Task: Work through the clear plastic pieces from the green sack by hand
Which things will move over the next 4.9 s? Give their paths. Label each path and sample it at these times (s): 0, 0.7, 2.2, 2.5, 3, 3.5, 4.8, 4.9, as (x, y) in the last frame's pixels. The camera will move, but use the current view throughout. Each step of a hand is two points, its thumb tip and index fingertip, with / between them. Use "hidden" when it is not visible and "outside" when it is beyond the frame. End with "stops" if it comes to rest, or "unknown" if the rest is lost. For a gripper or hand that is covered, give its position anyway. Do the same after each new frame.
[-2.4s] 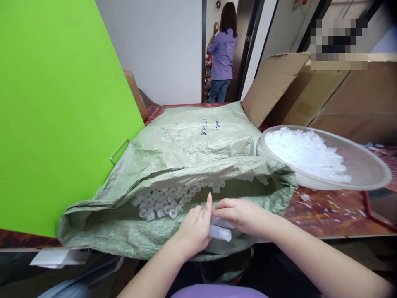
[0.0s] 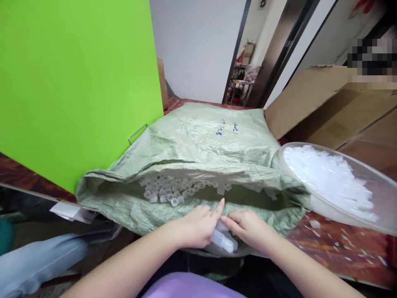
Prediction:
bunch of clear plastic tubes: (222, 238) (223, 237) (201, 204) (207, 203) (204, 207) (212, 225) (217, 247) (217, 245)
single clear plastic tube: hidden hidden hidden hidden (226, 213) (215, 206) (223, 219) (223, 217)
left hand: (209, 234)/(224, 201) (208, 235)/(223, 201) (209, 203)/(212, 196) (220, 207)/(220, 199) (214, 219)/(217, 206) (221, 242)/(220, 230) (217, 251)/(213, 240) (216, 248)/(214, 239)
right hand: (223, 221)/(227, 230) (228, 218)/(228, 228) (234, 201)/(233, 201) (214, 234)/(214, 226) (221, 224)/(216, 211) (222, 232)/(214, 221) (228, 211)/(233, 225) (229, 209)/(237, 227)

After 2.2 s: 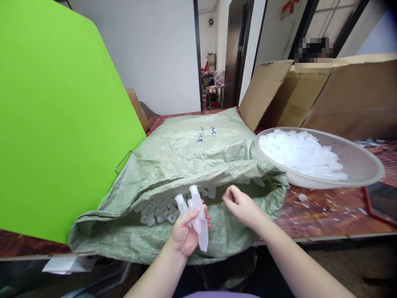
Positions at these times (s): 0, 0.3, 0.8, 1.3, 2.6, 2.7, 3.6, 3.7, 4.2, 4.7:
bunch of clear plastic tubes: (194, 213) (199, 210) (195, 214) (208, 230) (220, 250) (219, 248) (221, 245) (220, 243) (218, 242) (217, 239)
single clear plastic tube: hidden hidden (219, 214) (210, 210) (219, 220) (219, 218) (219, 219) (219, 217) (214, 217) (213, 215)
left hand: (200, 210)/(202, 202) (209, 210)/(209, 202) (205, 223)/(207, 210) (219, 243)/(216, 232) (220, 253)/(215, 244) (219, 251)/(216, 243) (218, 249)/(216, 239) (218, 247)/(214, 241) (213, 243)/(215, 237) (212, 242)/(215, 236)
right hand: (226, 200)/(225, 200) (213, 237)/(212, 230) (216, 225)/(210, 215) (221, 233)/(213, 225) (220, 211)/(230, 223) (221, 209)/(234, 224) (225, 210)/(229, 221) (224, 218)/(226, 213) (217, 205)/(222, 220) (213, 201)/(219, 216)

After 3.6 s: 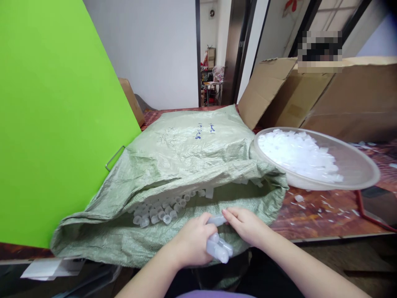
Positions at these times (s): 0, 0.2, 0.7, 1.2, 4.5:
bunch of clear plastic tubes: (218, 248) (217, 246) (215, 244) (214, 242) (226, 175)
left hand: (216, 252)/(213, 242) (215, 250)/(211, 243) (210, 246)/(212, 239) (209, 245)/(212, 238) (222, 181)/(222, 176)
right hand: (224, 212)/(227, 223) (223, 220)/(223, 215) (215, 206)/(220, 221) (211, 202)/(217, 217) (236, 174)/(233, 170)

